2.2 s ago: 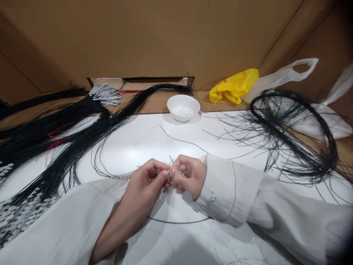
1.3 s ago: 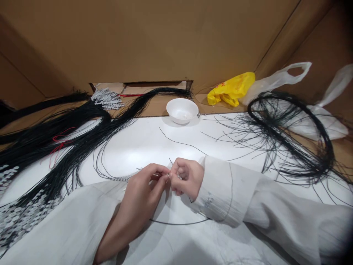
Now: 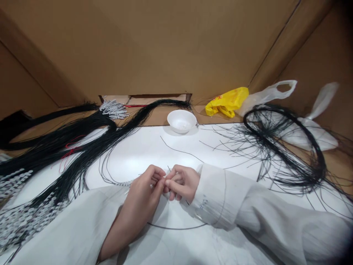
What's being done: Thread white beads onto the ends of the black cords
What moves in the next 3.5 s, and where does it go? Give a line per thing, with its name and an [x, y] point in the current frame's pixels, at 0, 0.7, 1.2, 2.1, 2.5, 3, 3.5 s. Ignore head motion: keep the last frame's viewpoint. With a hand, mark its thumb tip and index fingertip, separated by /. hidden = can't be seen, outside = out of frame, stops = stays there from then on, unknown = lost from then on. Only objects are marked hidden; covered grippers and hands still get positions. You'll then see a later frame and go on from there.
black cord with white beads: [176, 228] [177, 229] [175, 227] [176, 227] [177, 231] [178, 233] [163, 262]
left hand: [165, 179]/[165, 180] [166, 179]/[165, 176] [164, 176]/[165, 177] [167, 172]/[169, 183] [167, 174]/[166, 179] [165, 185]/[165, 185] [118, 181]/[116, 191]
right hand: [164, 183]/[168, 182] [162, 180]/[166, 180] [163, 179]/[167, 178] [164, 178]/[168, 177] [165, 179]/[165, 178] [171, 189]/[171, 184] [172, 186]/[174, 197]

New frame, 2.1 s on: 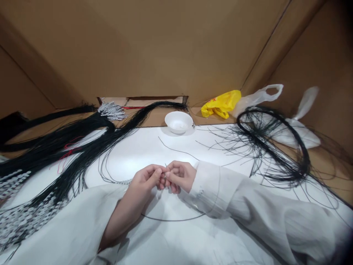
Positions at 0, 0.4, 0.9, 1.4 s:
black cord with white beads: [174, 220] [175, 223] [176, 223] [162, 243]
left hand: [165, 169]/[167, 179] [165, 171]/[164, 176] [163, 180]/[163, 180] [120, 174]/[118, 183]
right hand: [162, 175]/[166, 175] [163, 176]/[163, 175] [169, 184]/[169, 179] [170, 178]/[172, 190]

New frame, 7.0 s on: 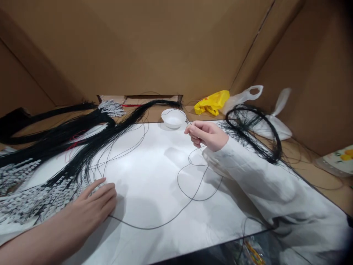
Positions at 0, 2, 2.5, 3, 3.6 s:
black cord with white beads: hidden [153, 148] [176, 210] [177, 207] [188, 206]
right hand: [186, 126]/[188, 134] [184, 140]/[183, 150] [199, 144]/[192, 138] [189, 142]/[184, 141] [158, 179]/[165, 171]

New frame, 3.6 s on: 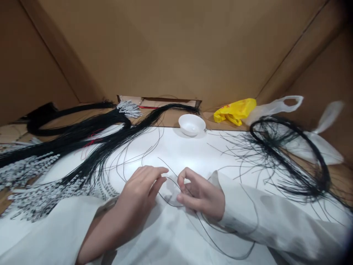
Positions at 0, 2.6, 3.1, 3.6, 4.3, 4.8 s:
black cord with white beads: [212, 243] [165, 208] [168, 208] [180, 213] [174, 207] [174, 206]
right hand: [175, 198]/[182, 187] [218, 127]/[223, 141] [337, 88]/[339, 100] outside [169, 168]/[174, 174] [173, 172]/[174, 176]

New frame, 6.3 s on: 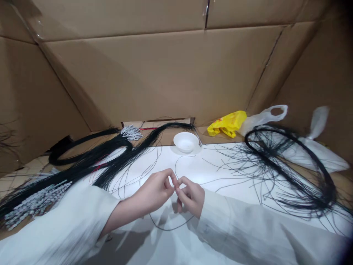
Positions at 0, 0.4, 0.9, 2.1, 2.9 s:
black cord with white beads: [168, 229] [167, 229] [176, 226] [167, 227] [165, 226]
left hand: [175, 188]/[176, 189] [174, 135]/[173, 136] [188, 150]/[191, 145] [188, 140]/[188, 141] [186, 139]/[186, 139]
right hand: [176, 189]/[177, 192] [181, 182]/[179, 185] [179, 186]/[179, 187] [176, 202]/[176, 202] [176, 207]/[174, 207]

